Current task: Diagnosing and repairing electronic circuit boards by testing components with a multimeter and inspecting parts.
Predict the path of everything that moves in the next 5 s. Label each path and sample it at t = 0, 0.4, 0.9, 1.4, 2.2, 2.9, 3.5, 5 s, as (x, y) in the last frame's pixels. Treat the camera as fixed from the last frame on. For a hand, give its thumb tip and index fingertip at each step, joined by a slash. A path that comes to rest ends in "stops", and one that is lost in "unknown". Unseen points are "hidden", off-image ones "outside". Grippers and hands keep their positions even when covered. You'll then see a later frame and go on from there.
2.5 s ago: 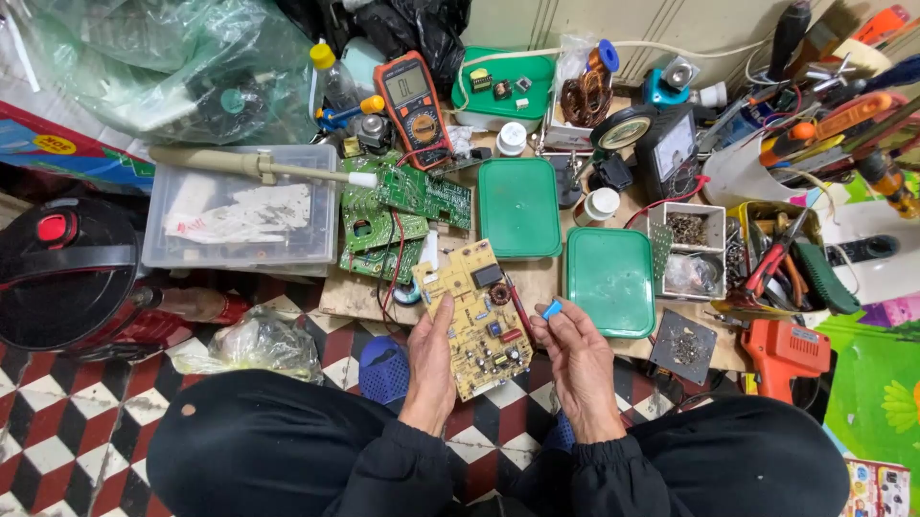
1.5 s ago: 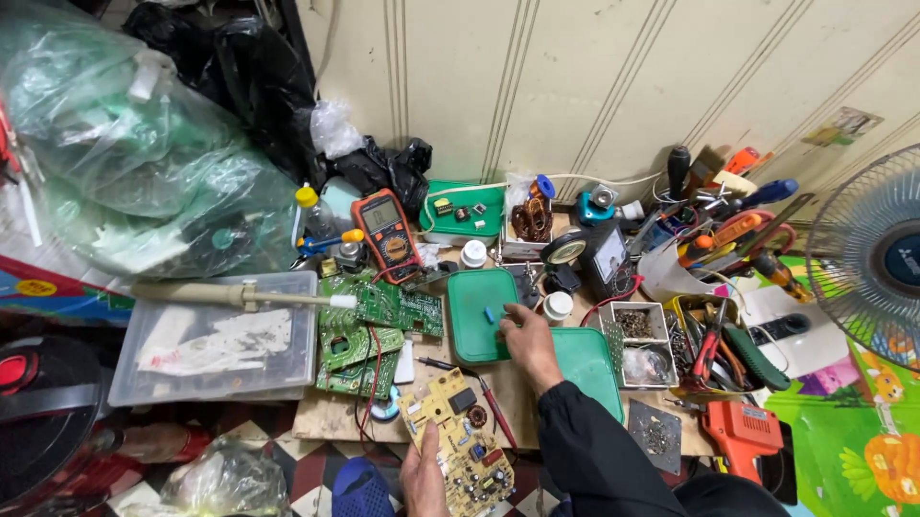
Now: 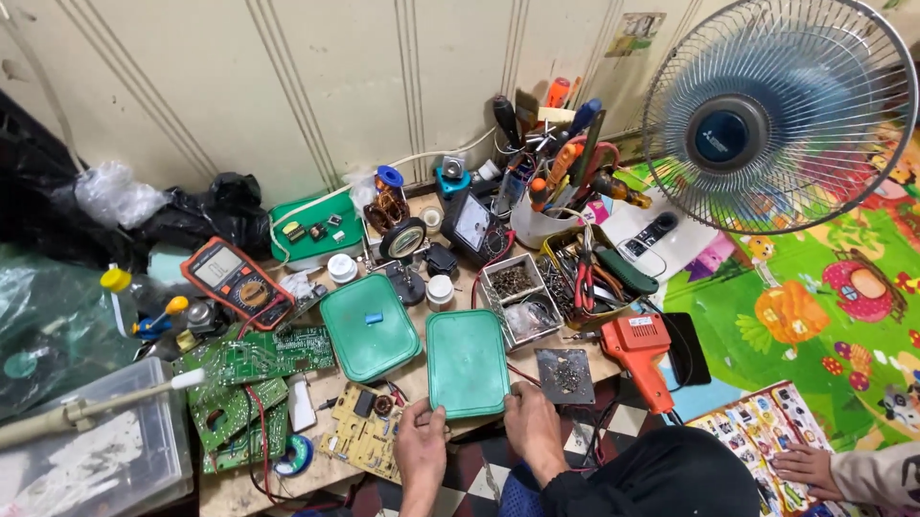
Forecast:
plastic box with green lid: (467, 363) (461, 371) (456, 380) (442, 381) (459, 384) stops
small clear plastic bag of parts: (528, 317) (528, 317) (528, 317) (528, 317) (528, 317) (510, 304) (491, 285) (497, 290)
left hand: (442, 414)/(431, 404) (440, 426)/(431, 421) (432, 430)/(424, 415) (422, 387)/(417, 368) (423, 378)/(406, 364) stops
right hand: (511, 401)/(514, 392) (513, 398)/(515, 384) (511, 404)/(514, 390) (455, 351)/(472, 324) (503, 330)/(529, 297) (512, 315)/(526, 292) (504, 289)/(498, 265) (538, 327)/(544, 339)

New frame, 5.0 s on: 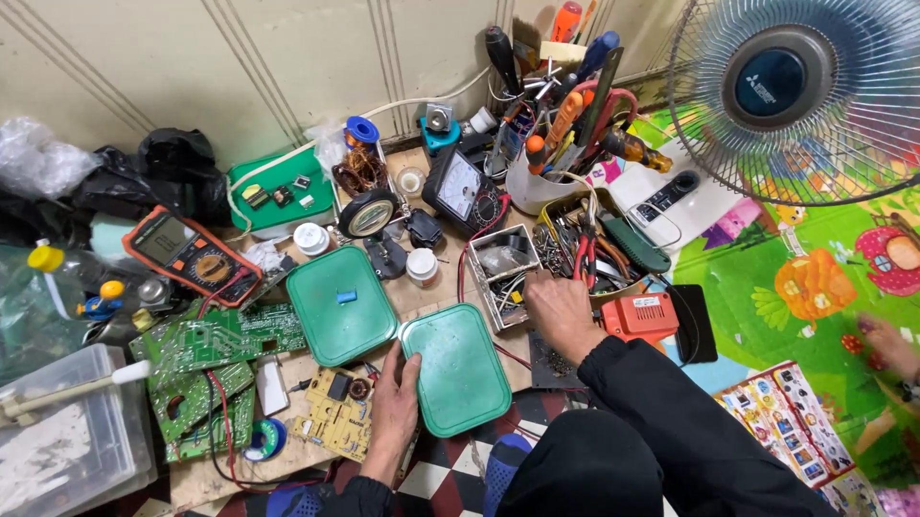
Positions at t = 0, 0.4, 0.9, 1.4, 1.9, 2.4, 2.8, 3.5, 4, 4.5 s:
flat black bridge rectifier: hidden hidden hidden hidden (486, 371) (459, 406) stops
left hand: (417, 360)/(398, 342) (416, 359)/(396, 343) (416, 359)/(398, 341) (415, 360)/(396, 343) (479, 355)/(471, 342) (447, 395)/(457, 385) stops
right hand: (543, 296)/(549, 311) (540, 289)/(540, 284) (541, 285)/(546, 289) (554, 278)/(550, 282) (495, 368)/(486, 370) (527, 284)/(540, 289) (536, 292)/(542, 293) (531, 288)/(536, 303) (524, 290)/(531, 307) (520, 284)/(521, 285)

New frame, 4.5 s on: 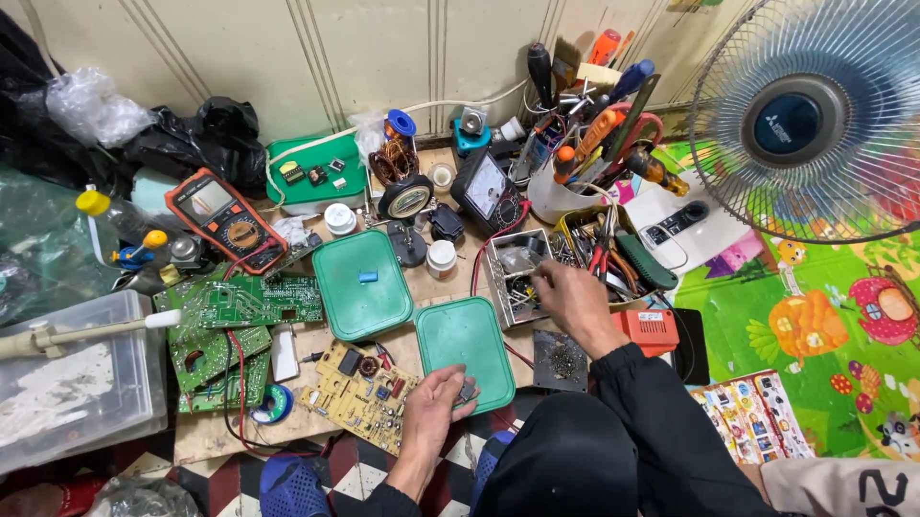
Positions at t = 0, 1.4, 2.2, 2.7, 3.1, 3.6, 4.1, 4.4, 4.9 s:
flat black bridge rectifier: (464, 392) (465, 393) (465, 395) (463, 396) (462, 393) (456, 364) (389, 370) (320, 392) (323, 360)
small black transistor: hidden hidden hidden hidden (540, 292) (539, 297) (432, 309) (403, 310) (368, 311)
left hand: (460, 376)/(465, 367) (459, 378)/(465, 370) (459, 380)/(464, 371) (460, 381)/(465, 370) (456, 377)/(465, 369) (460, 370)/(470, 347) (381, 357)/(383, 339) (308, 393)/(319, 375) (338, 369)/(327, 339)
right hand: (539, 281)/(539, 283) (523, 293)/(534, 296) (525, 288)/(541, 295) (540, 288)/(538, 300) (542, 288)/(535, 289) (544, 305)/(537, 298) (430, 318)/(423, 310) (361, 310)/(358, 304) (473, 292)/(479, 280)

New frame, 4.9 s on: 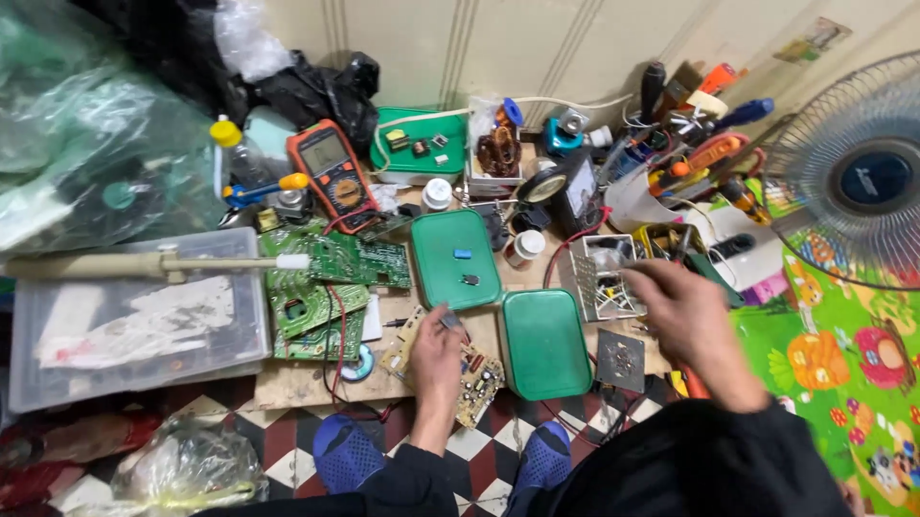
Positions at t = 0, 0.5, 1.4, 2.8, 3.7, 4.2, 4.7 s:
flat black bridge rectifier: (450, 322) (446, 292) (456, 284) stops
left hand: (458, 333)/(442, 303) (441, 293)/(435, 283) (621, 307)/(611, 304) (627, 328)/(621, 303) (630, 324)/(638, 319) (624, 323)/(636, 315) (620, 325)/(632, 319)
right hand: (629, 279)/(627, 270) (674, 336)/(670, 327) (669, 319)/(653, 298) (655, 312)/(644, 303) (646, 316)/(636, 301) stops

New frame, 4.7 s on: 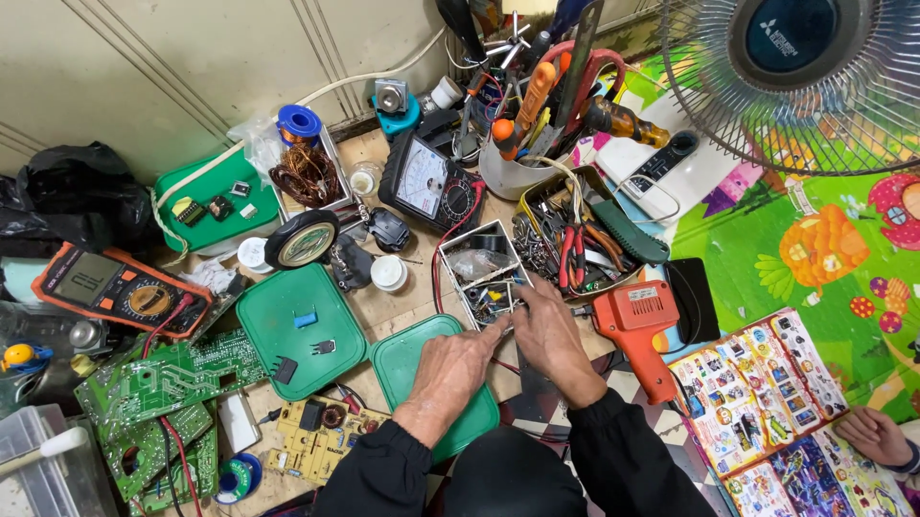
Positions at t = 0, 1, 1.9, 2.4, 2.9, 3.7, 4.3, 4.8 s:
left hand: (491, 340)/(510, 322) (480, 347)/(508, 319) (486, 319)/(491, 309) (472, 316)/(477, 302) (477, 321)/(483, 296) (484, 326)/(482, 312) (489, 327)/(485, 330) (485, 325)/(484, 310)
right hand: (524, 312)/(510, 296) (520, 304)/(507, 296) (505, 302)/(505, 304) (507, 302)/(504, 306) (506, 302)/(511, 305) (506, 303)/(510, 305) (516, 290)/(521, 296) (533, 296)/(523, 287)

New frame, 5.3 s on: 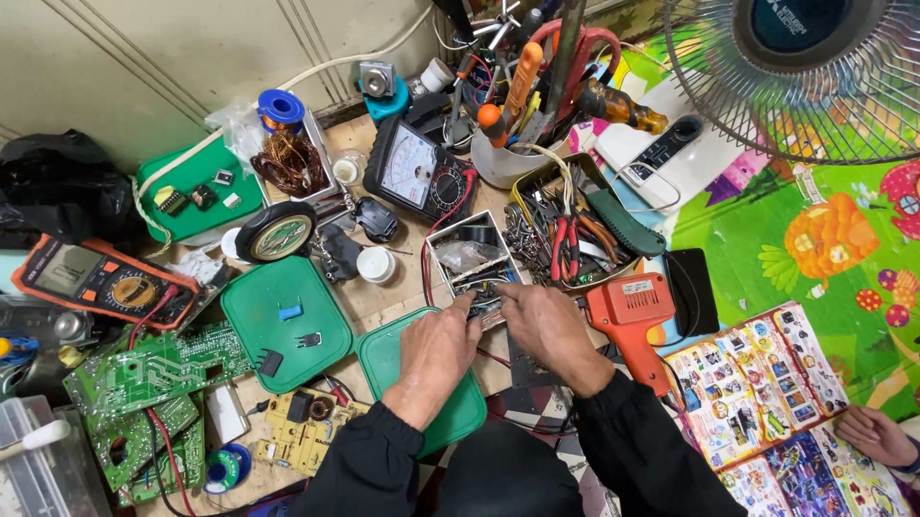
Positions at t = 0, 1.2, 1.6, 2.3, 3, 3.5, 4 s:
left hand: (478, 324)/(475, 298) (430, 391)/(392, 338) (404, 411)/(366, 364) (394, 432)/(362, 385) (421, 425)/(394, 376) (457, 382)/(452, 338) (480, 332)/(481, 327)
right hand: (506, 302)/(492, 295) (495, 290)/(512, 292) (502, 282)/(513, 292) (507, 299)/(515, 298) (498, 297)/(502, 291) (518, 288)/(512, 293) (546, 273)/(534, 250)

